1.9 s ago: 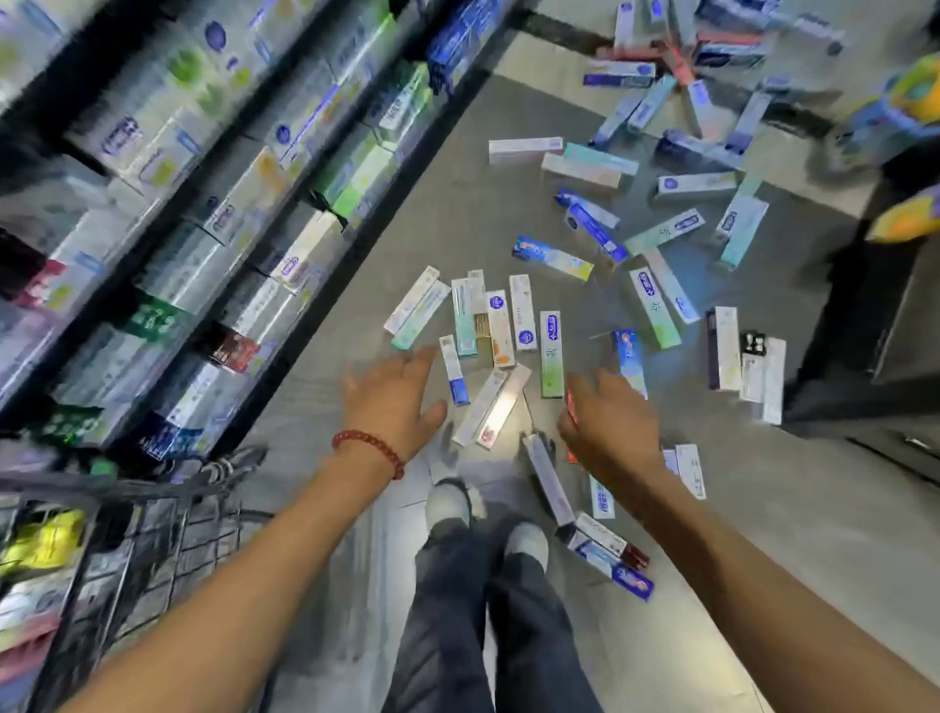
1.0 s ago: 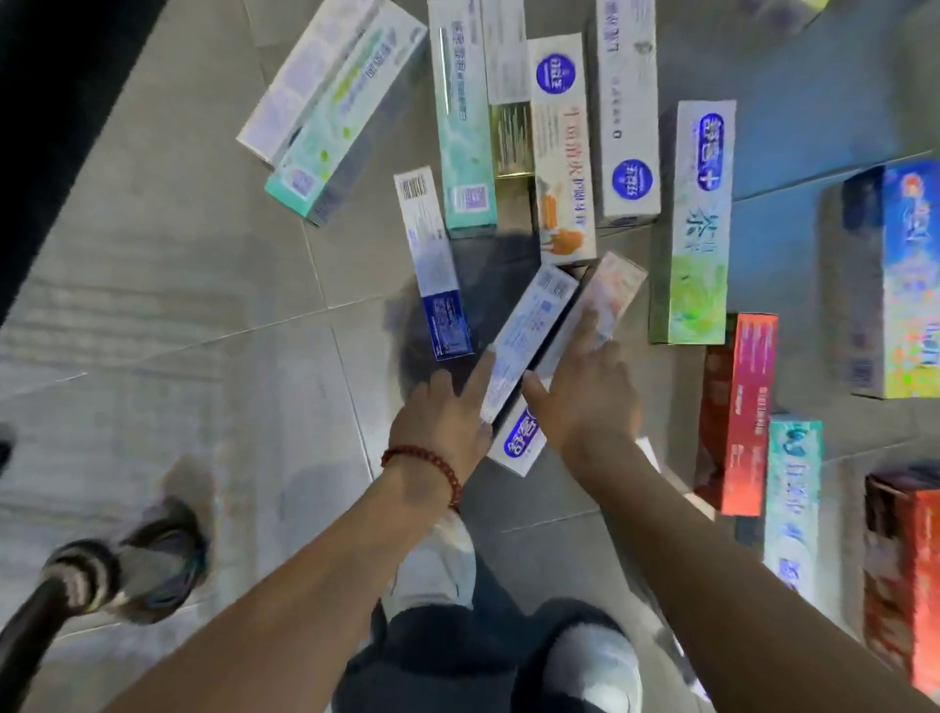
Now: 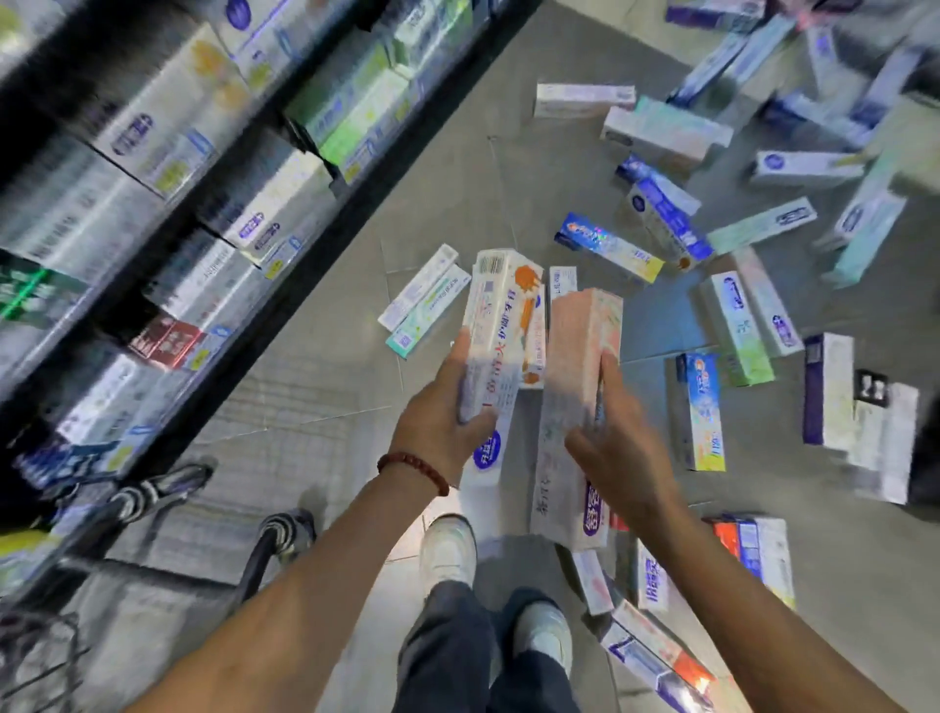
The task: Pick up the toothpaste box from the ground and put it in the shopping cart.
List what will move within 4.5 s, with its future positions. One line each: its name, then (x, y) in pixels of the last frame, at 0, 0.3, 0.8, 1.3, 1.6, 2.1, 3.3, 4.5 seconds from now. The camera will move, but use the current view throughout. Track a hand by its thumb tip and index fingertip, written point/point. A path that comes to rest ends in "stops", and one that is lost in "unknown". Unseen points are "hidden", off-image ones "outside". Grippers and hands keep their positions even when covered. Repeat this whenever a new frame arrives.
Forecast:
white and orange toothpaste box: (496, 360) (521, 285) hidden hidden hidden hidden outside hidden
pale peach toothpaste box: (577, 416) (761, 368) hidden hidden hidden hidden outside hidden
left hand: (494, 407)/(465, 328) (519, 383)/(476, 189) unknown
right hand: (559, 427)/(593, 346) (697, 392)/(809, 206) unknown

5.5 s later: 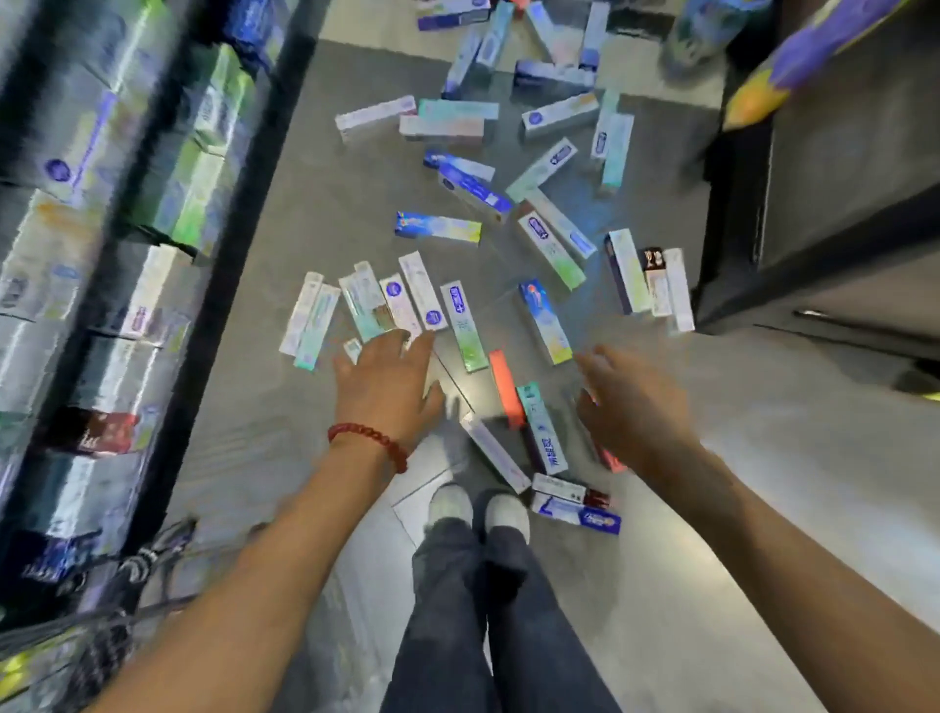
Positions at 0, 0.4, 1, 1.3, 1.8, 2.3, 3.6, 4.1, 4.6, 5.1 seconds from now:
white, pink and blue toothpaste box: (495, 451) (495, 451) (495, 449) (490, 437) (476, 370) (355, 260) hidden outside outside outside
teal and white toothpaste box: (542, 428) (542, 428) (535, 416) (540, 416) (535, 362) (539, 239) hidden outside outside (64, 700)
left hand: (432, 379)/(426, 328) (487, 420)/(481, 390) (512, 444)/(478, 415) (500, 439)/(475, 401) (477, 377)/(453, 330) (371, 268)/(248, 132) unknown
right hand: (593, 398)/(587, 377) (559, 417)/(555, 397) (530, 440)/(537, 404) (532, 430)/(546, 392) (524, 380)/(545, 322) (524, 268)/(566, 93) unknown

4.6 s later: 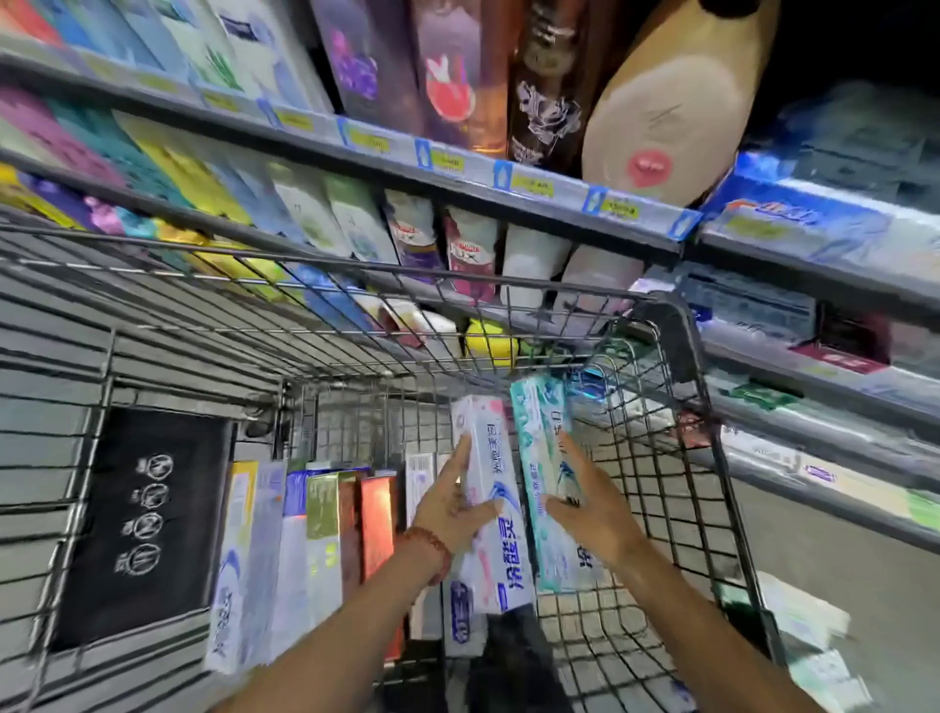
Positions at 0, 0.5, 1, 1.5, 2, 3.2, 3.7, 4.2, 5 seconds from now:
teal and white toothpaste box: (557, 482) (532, 494) (535, 517) stops
left hand: (495, 505)/(466, 435) (512, 514)/(490, 443) (489, 440)/(475, 372) (602, 475)/(670, 342) unknown
right hand: (540, 500)/(556, 429) (550, 509)/(557, 450) (586, 447)/(589, 392) (918, 693)/outside unknown

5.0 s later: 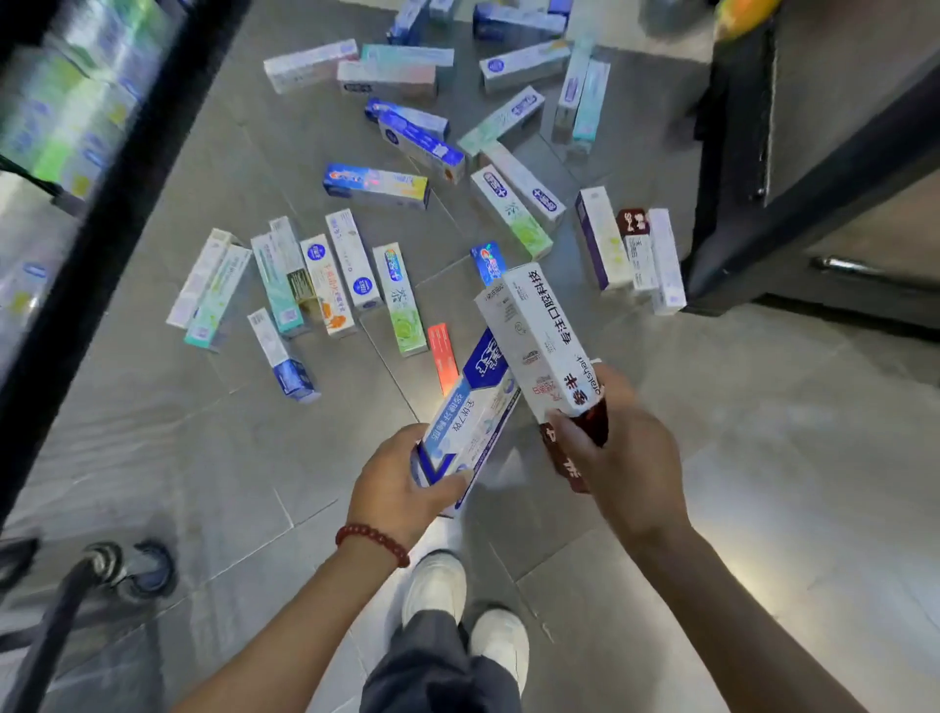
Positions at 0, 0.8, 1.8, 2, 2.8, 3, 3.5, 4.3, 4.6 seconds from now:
blue and white Crest toothpaste box: (470, 419) hidden hidden hidden outside outside hidden hidden hidden
white and dark red toothpaste box: (546, 368) hidden hidden hidden outside outside hidden hidden hidden

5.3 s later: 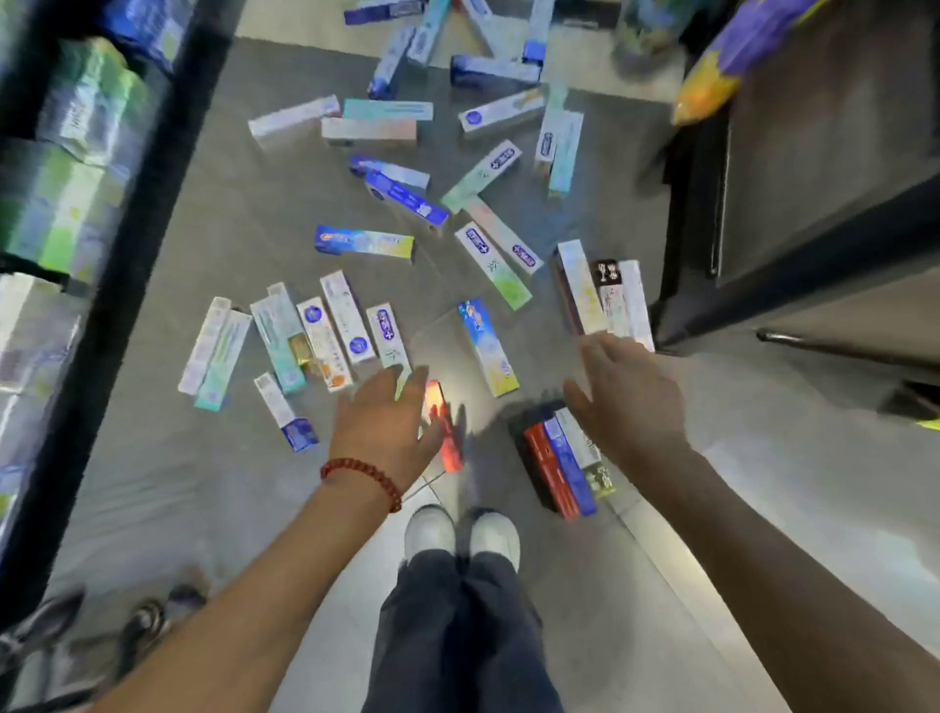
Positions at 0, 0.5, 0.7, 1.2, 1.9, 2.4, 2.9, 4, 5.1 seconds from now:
red Canban toothpaste box: (442, 426) (442, 426) (444, 417) (446, 433) (407, 362) hidden hidden hidden outside
red Canban toothpaste box: (551, 470) (551, 470) (551, 470) (535, 457) (517, 376) hidden hidden hidden outside
left hand: (441, 411)/(419, 360) (476, 454)/(462, 418) (470, 440)/(448, 404) (453, 442)/(443, 402) (428, 371)/(393, 298) unknown
right hand: (566, 374)/(581, 351) (533, 459)/(548, 431) (530, 468)/(544, 435) (526, 480)/(535, 432) (506, 362)/(532, 292) unknown

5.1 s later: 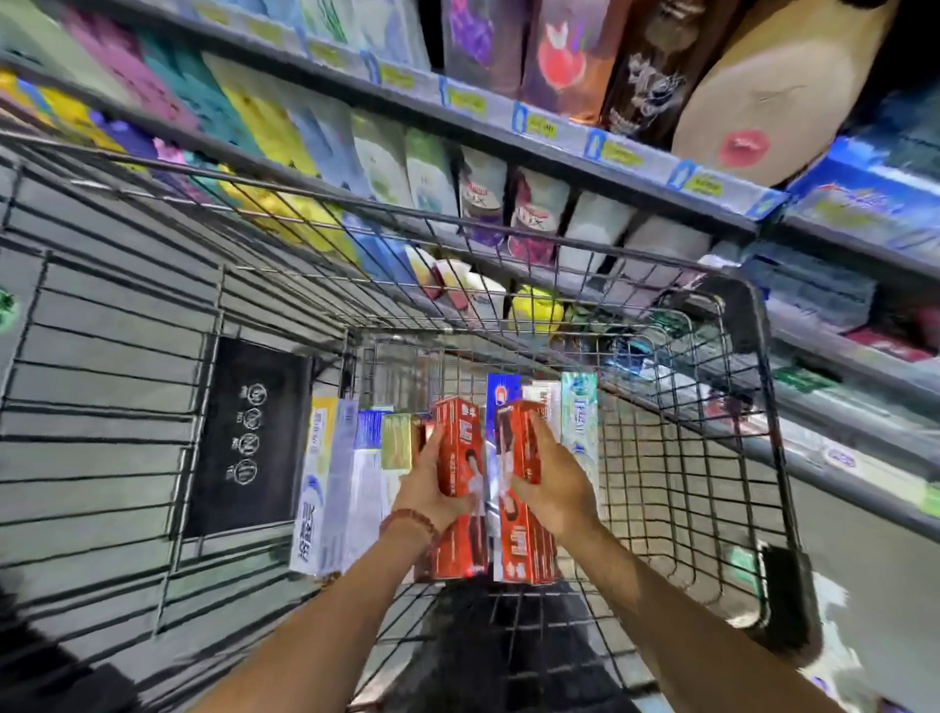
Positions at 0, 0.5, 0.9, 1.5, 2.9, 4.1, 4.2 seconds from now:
red Canban toothpaste box: (524, 491) (493, 500) (493, 500) hidden hidden hidden hidden
left hand: (479, 500)/(444, 423) (457, 403)/(443, 346) (890, 289)/outside unknown
right hand: (494, 465)/(524, 406) (565, 425)/(588, 372) outside unknown

